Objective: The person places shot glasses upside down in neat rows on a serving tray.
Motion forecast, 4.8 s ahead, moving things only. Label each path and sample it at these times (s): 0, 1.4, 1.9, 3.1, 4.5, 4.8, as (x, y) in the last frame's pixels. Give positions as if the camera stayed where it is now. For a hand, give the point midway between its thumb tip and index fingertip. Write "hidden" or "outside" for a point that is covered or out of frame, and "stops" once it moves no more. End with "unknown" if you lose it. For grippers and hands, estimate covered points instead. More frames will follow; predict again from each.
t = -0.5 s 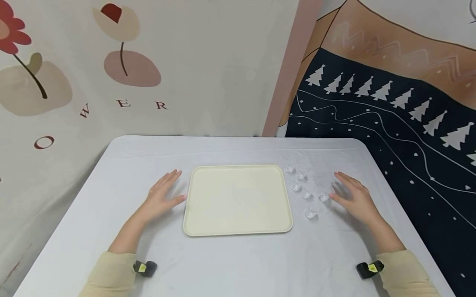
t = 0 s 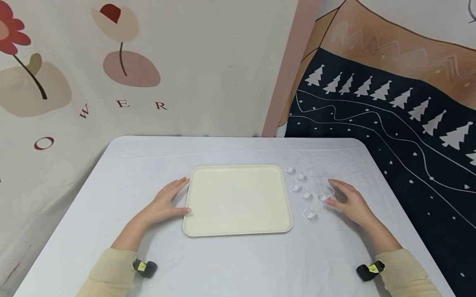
clear shot glass: (326, 195) (327, 194) (329, 190) (284, 183) (228, 186) (215, 187)
right hand: (322, 191) (318, 196) (320, 192) (278, 186) (216, 184) (204, 186)

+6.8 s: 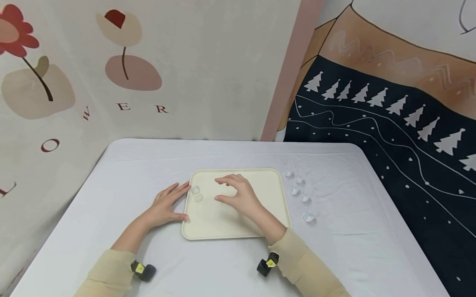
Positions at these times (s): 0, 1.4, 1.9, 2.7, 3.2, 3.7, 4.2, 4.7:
clear shot glass: (311, 216) (311, 216) (311, 216) (311, 216) (311, 215) (313, 214) (308, 208) (294, 200)
right hand: (208, 190) (285, 198) (304, 204) (304, 216) (302, 219) (304, 217) (299, 212) (289, 203)

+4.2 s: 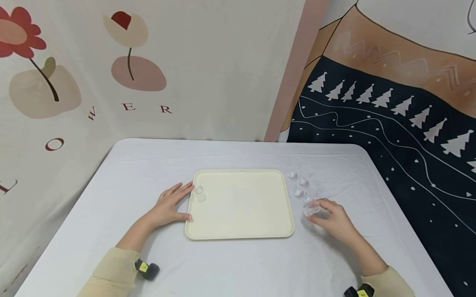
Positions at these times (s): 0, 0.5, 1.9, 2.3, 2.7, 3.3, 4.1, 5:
clear shot glass: (311, 209) (297, 200) (259, 191) (239, 191) (223, 193) (216, 194) stops
right hand: (302, 213) (292, 203) (249, 191) (229, 188) (213, 190) (206, 191) (212, 188) (246, 190)

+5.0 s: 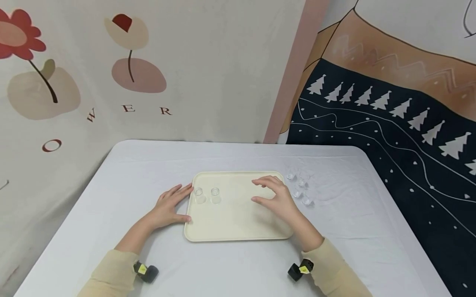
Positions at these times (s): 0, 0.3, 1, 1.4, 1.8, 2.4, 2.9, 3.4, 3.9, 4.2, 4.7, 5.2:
clear shot glass: (310, 199) (310, 199) (310, 199) (310, 199) (310, 199) (309, 198) (310, 199) (312, 199) (311, 199) (306, 199) (292, 193) (277, 189)
right hand: (246, 191) (261, 192) (296, 193) (306, 194) (306, 197) (302, 200) (301, 202) (304, 202) (302, 203) (298, 202) (286, 197) (274, 191)

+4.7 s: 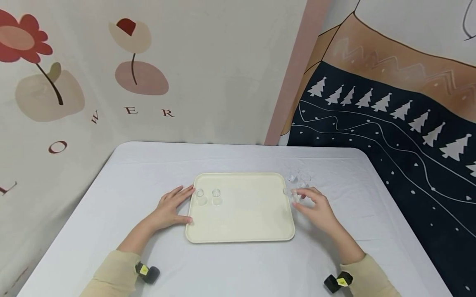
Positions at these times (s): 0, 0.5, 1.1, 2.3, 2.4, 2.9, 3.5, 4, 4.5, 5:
clear shot glass: (292, 194) (278, 190) (263, 190) (233, 196) stops
right hand: (287, 198) (275, 192) (253, 188) (223, 193) (223, 194) (223, 193) (234, 194) (254, 192) (281, 189) (295, 189)

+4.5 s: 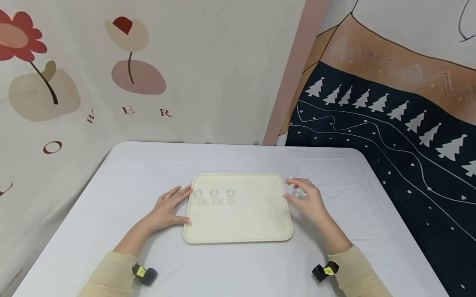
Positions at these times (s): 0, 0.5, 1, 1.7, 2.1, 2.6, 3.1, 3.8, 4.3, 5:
clear shot glass: (298, 193) (298, 193) (298, 193) (298, 192) (298, 192) (299, 192) (297, 192) (285, 190) (274, 188) (250, 193)
right hand: (279, 189) (293, 189) (296, 191) (292, 195) (291, 195) (291, 196) (288, 196) (282, 189) (264, 186) (241, 190)

